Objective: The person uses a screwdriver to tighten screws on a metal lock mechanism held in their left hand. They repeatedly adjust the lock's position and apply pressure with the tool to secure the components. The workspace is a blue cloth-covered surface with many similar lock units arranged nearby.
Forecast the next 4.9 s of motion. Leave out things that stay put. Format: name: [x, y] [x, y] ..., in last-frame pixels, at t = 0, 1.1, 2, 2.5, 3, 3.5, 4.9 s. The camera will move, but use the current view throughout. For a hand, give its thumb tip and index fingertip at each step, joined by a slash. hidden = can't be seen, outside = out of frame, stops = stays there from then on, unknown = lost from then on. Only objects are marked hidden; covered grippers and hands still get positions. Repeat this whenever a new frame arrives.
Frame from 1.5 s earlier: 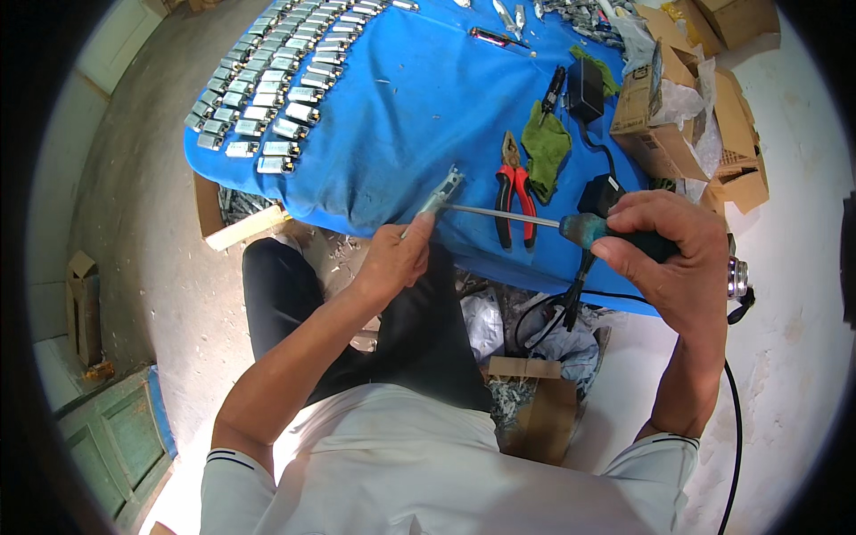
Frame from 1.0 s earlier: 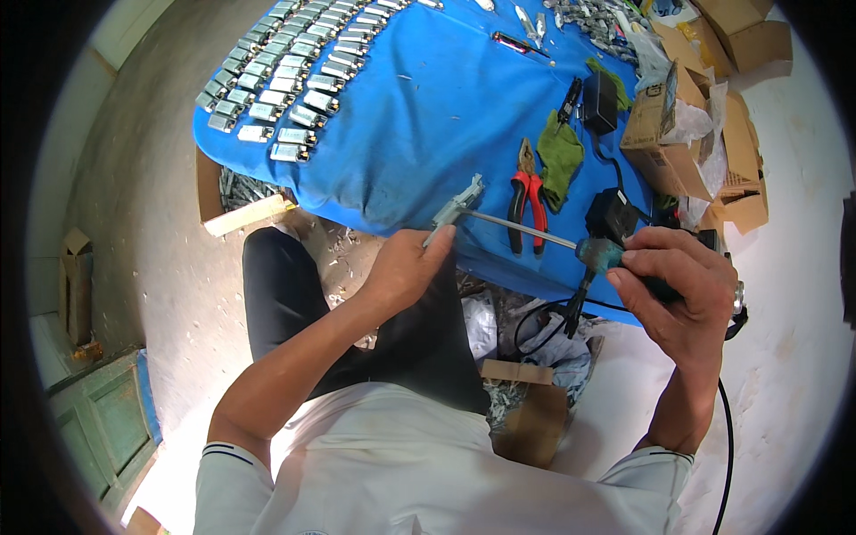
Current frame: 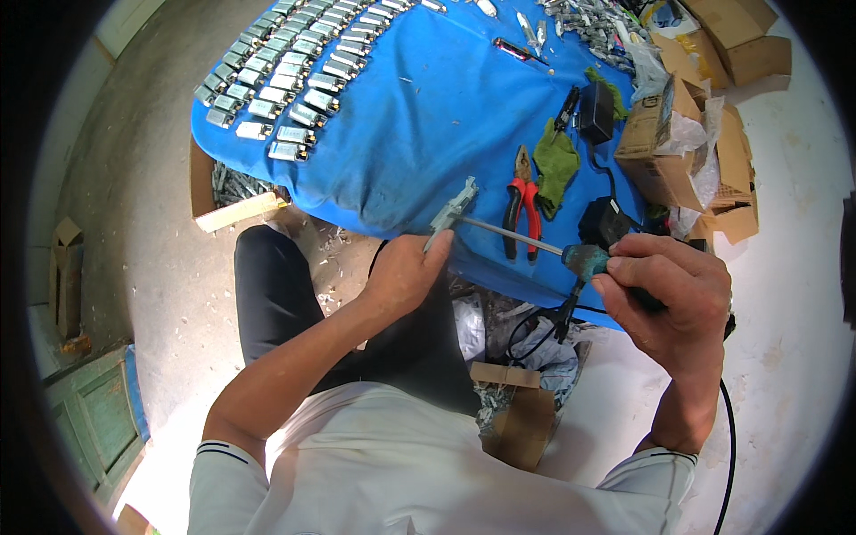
long screwdriver with teal and black handle: [570, 255] [559, 257] [570, 197] [522, 187] [520, 161] [470, 172] [509, 248]
left hand: [450, 234]/[423, 272] [453, 235]/[427, 268] [453, 250]/[426, 279] [451, 251]/[426, 283] [454, 249]/[427, 279] [441, 234]/[418, 271] [454, 237]/[459, 265]
right hand: [606, 278]/[625, 271] [596, 288]/[618, 289] [623, 227]/[609, 211] [558, 218]/[541, 211] [513, 209]/[524, 184] [486, 224]/[493, 206] [454, 268]/[465, 267]

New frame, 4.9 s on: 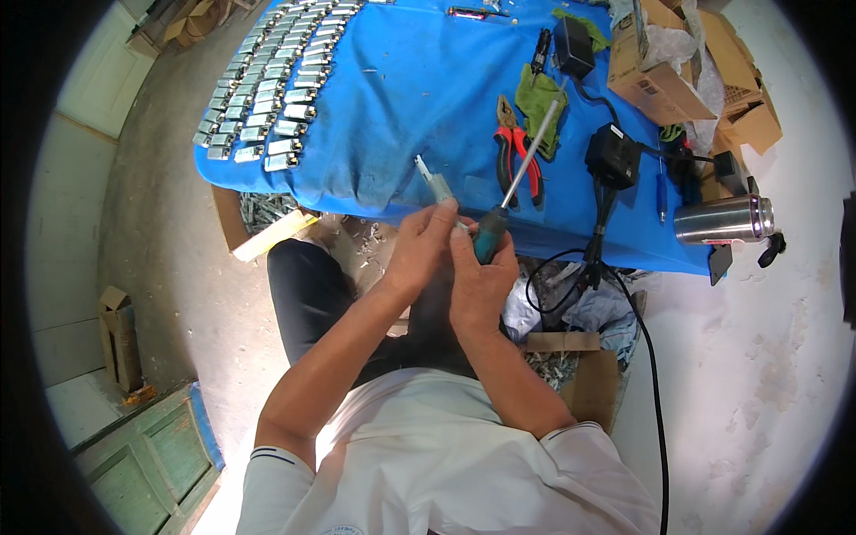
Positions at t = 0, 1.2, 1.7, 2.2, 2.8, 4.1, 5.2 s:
long screwdriver with teal and black handle: [508, 198] [498, 246] [516, 276] [517, 264] [503, 261] [495, 247] [501, 243]
silver metal lock mechanism: [440, 190] [410, 188] [412, 185] [414, 184] [412, 177] [401, 169] [396, 171]
left hand: [450, 199]/[467, 228] [394, 204]/[400, 241] [401, 209]/[403, 240] [410, 204]/[406, 239] [408, 195]/[409, 238] [401, 188]/[398, 234] [406, 192]/[400, 234]
right hand: [457, 230]/[470, 228] [514, 290]/[521, 258] [549, 318]/[547, 282] [554, 301]/[548, 263] [534, 305]/[532, 267] [531, 269]/[510, 252] [534, 256]/[514, 245]

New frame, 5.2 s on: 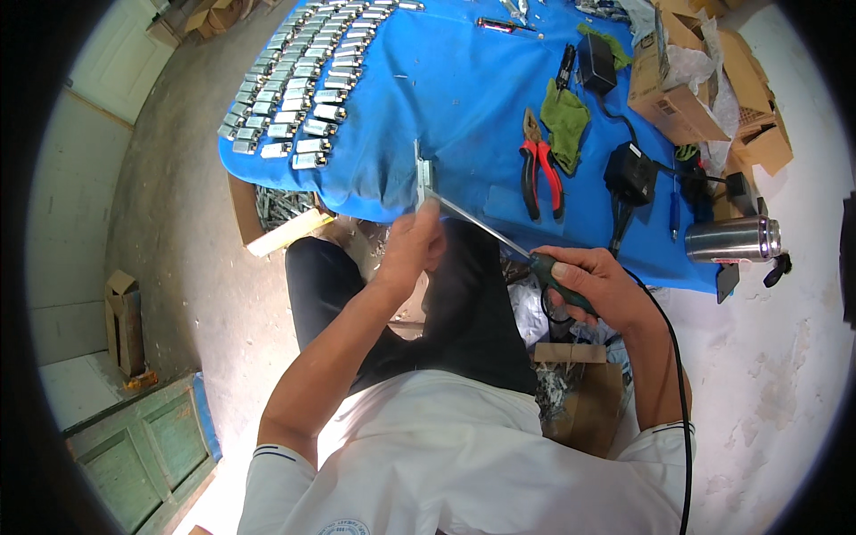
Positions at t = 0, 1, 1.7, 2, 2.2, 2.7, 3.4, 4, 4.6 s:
long screwdriver with teal and black handle: [523, 253] [509, 250] [508, 240] [497, 250] [504, 244] [520, 228] [508, 235] stops
silver metal lock mechanism: [424, 177] [417, 169] [414, 169] [412, 166] [411, 169] [411, 171] [405, 170] [404, 171] [396, 172]
left hand: [433, 198]/[424, 239] [412, 187]/[408, 233] [414, 187]/[409, 233] [412, 186]/[409, 231] [409, 186]/[405, 232] [415, 188]/[410, 235] [410, 186]/[411, 235] [419, 187]/[419, 232] [417, 186]/[418, 230]
right hand: [555, 267]/[535, 255] [539, 272]/[527, 246] [544, 255]/[525, 248] [523, 287]/[522, 252] [539, 253]/[516, 252] [555, 228]/[533, 229] [539, 244]/[520, 243] [539, 236]/[523, 238] [527, 246]/[526, 238]

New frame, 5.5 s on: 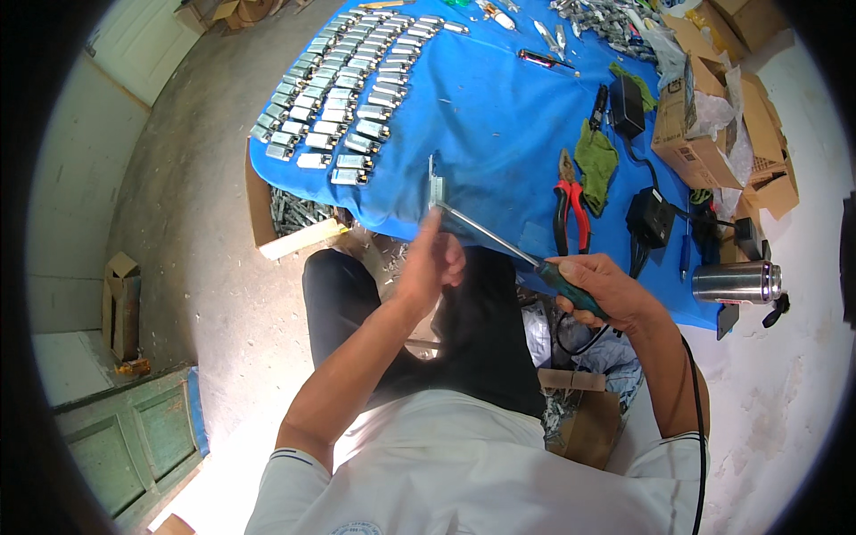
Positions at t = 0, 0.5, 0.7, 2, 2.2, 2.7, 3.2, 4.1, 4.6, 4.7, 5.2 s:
long screwdriver with teal and black handle: [531, 261] [518, 257] [511, 260] [504, 257] [503, 262] [510, 256] [512, 263] [494, 263] [489, 272] [487, 278] [481, 274]
silver metal lock mechanism: [436, 191] [427, 190] [426, 189] [419, 186] [418, 187] [417, 193] [419, 195] [420, 187] [418, 189] [416, 191] [411, 188]
left hand: [430, 207]/[442, 259] [420, 203]/[420, 254] [422, 202]/[421, 254] [413, 199]/[411, 253] [414, 199]/[410, 252] [412, 204]/[408, 258] [406, 209]/[401, 264] [413, 199]/[410, 255] stops
right hand: [565, 262]/[540, 268] [540, 295]/[542, 257] [535, 295]/[535, 263] [525, 285]/[525, 260] [528, 286]/[517, 274] [530, 284]/[535, 256] [533, 295]/[537, 262] [517, 293]/[519, 266] [514, 297]/[506, 297] [517, 300]/[506, 306] [509, 301]/[498, 288]

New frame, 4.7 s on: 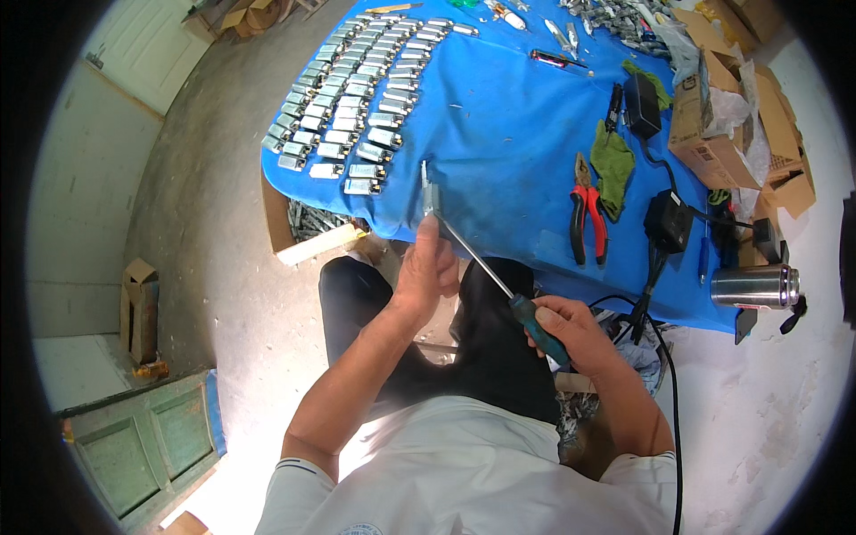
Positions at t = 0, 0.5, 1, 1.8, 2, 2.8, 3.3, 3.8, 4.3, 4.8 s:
long screwdriver with teal and black handle: [503, 286] [497, 282] [500, 279] [510, 269] [514, 266] [512, 270] [516, 267] [510, 264] [488, 272] [481, 284]
silver metal lock mechanism: [431, 199] [425, 196] [426, 198] [423, 207] [423, 208] [418, 216] [417, 217] [413, 213] [411, 214] [405, 211]
left hand: [427, 214]/[425, 267] [425, 213]/[427, 264] [424, 212]/[423, 266] [386, 219]/[399, 263] [380, 178]/[379, 225] [457, 137]/[429, 152] [450, 144]/[426, 159] [444, 152]/[416, 165] [442, 155]/[425, 166] [436, 151]/[417, 164]
right hand: [533, 309]/[523, 314] [526, 310]/[515, 296] [532, 302]/[516, 295] [533, 303]/[534, 277] [539, 299]/[539, 277] [537, 303]/[534, 269] [541, 299]/[538, 263] [531, 293]/[526, 264] [515, 312]/[507, 279] [510, 306]/[490, 291]

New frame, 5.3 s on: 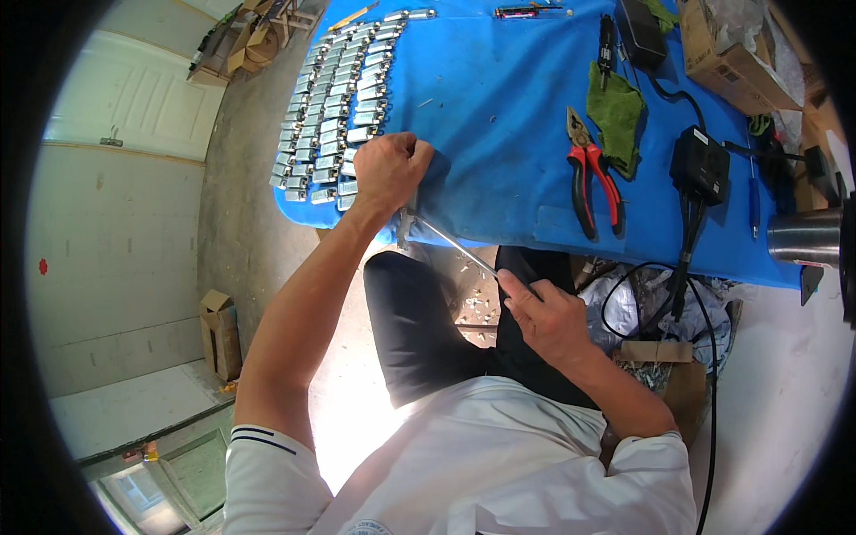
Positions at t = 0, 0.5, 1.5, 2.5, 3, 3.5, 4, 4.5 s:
long screwdriver with teal and black handle: [487, 267] [492, 261] [482, 261] [490, 262] [525, 259] [568, 302] [555, 300] [556, 288]
silver metal lock mechanism: [407, 213] [409, 204] [406, 201] [423, 191] [446, 206] [459, 221] [466, 219] [467, 217]
left hand: [421, 144]/[411, 160] [420, 144]/[411, 161] [414, 132]/[407, 152] [408, 134]/[399, 161] [418, 152]/[411, 184] [414, 177]/[415, 210] [422, 178]/[422, 210] [431, 187]/[426, 217]
right hand: [516, 303]/[506, 274] [518, 291]/[510, 262] [506, 291]/[496, 269] [518, 287]/[498, 272] [546, 287]/[541, 259] [599, 348]/[594, 306] [582, 348]/[575, 308] [589, 335]/[579, 294]

